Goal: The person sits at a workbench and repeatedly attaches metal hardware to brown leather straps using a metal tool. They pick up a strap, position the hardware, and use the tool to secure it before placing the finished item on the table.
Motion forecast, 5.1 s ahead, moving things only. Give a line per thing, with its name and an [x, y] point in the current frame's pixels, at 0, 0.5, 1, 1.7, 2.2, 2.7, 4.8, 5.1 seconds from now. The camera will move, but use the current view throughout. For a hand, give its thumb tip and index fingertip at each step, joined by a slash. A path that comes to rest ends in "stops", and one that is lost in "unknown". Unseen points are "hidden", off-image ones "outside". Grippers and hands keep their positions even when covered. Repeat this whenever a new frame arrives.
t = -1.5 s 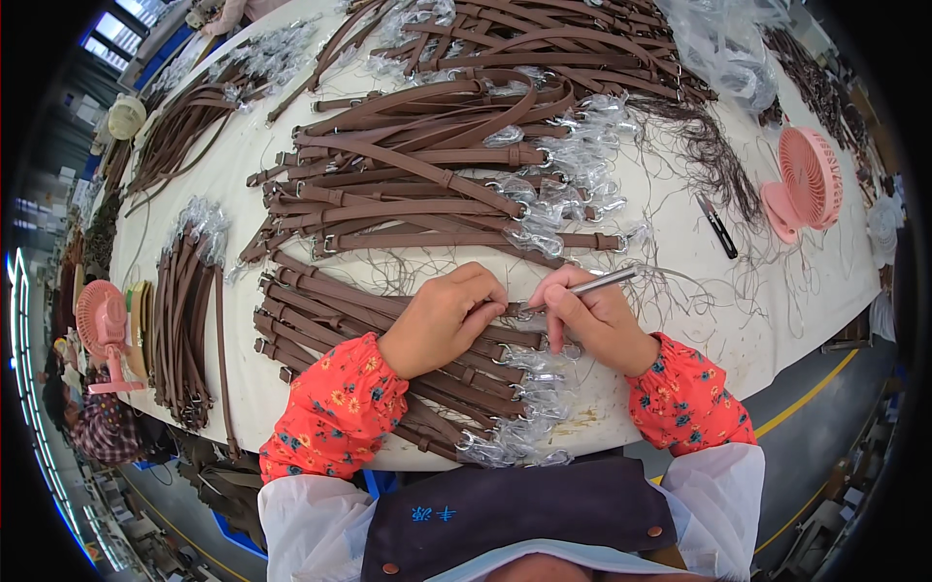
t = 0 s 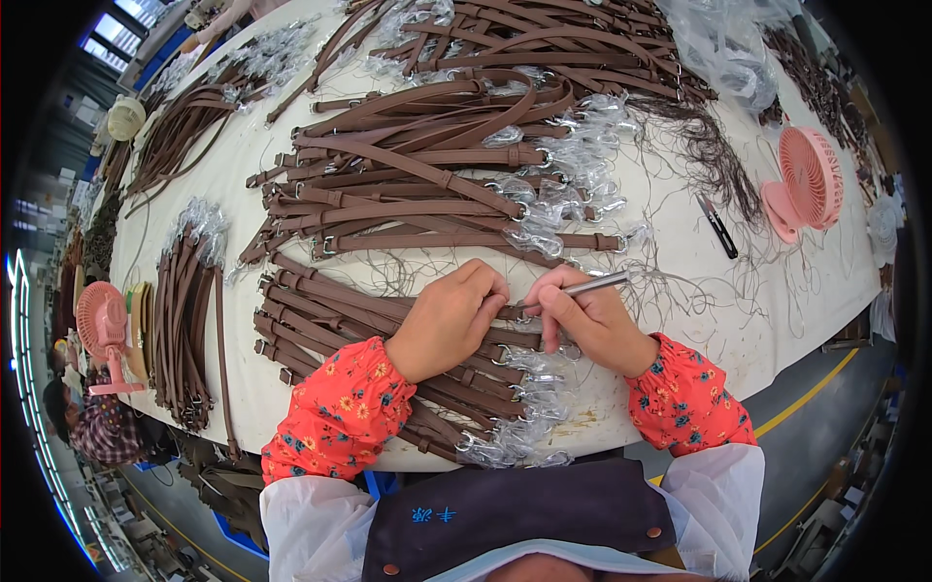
corded metal pen tool: [585, 287] [585, 285] [613, 269] [597, 266] [561, 302] [570, 305] hidden [611, 272]
brown leather strap with clasp: [444, 240] [444, 240] [445, 240] [438, 238] [407, 278] [400, 281] [398, 288] [397, 289]
left hand: [498, 301]/[498, 295] [496, 299]/[495, 293] [494, 332]/[501, 321] [492, 292]/[496, 260] [450, 262]/[438, 252] [497, 326]/[503, 294] [497, 294]/[494, 289] [506, 308]/[513, 291]
right hand: [545, 294]/[536, 306] [546, 293]/[535, 303] [584, 258]/[583, 247] [585, 290]/[587, 275] [542, 320]/[541, 304] [542, 315]/[536, 295] unknown

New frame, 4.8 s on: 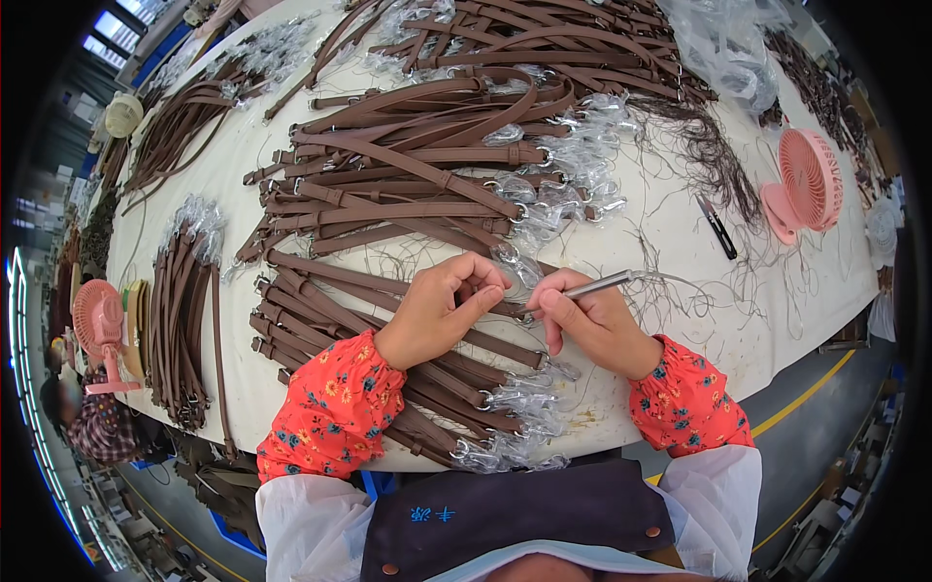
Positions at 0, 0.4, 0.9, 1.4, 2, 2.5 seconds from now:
corded metal pen tool: hidden [611, 272] [592, 283] stops
left hand: [496, 293]/[493, 288] [504, 307]/[512, 291] [502, 296]/[500, 290] [499, 294]/[499, 290] [496, 291]/[498, 289] [492, 286]/[493, 283]

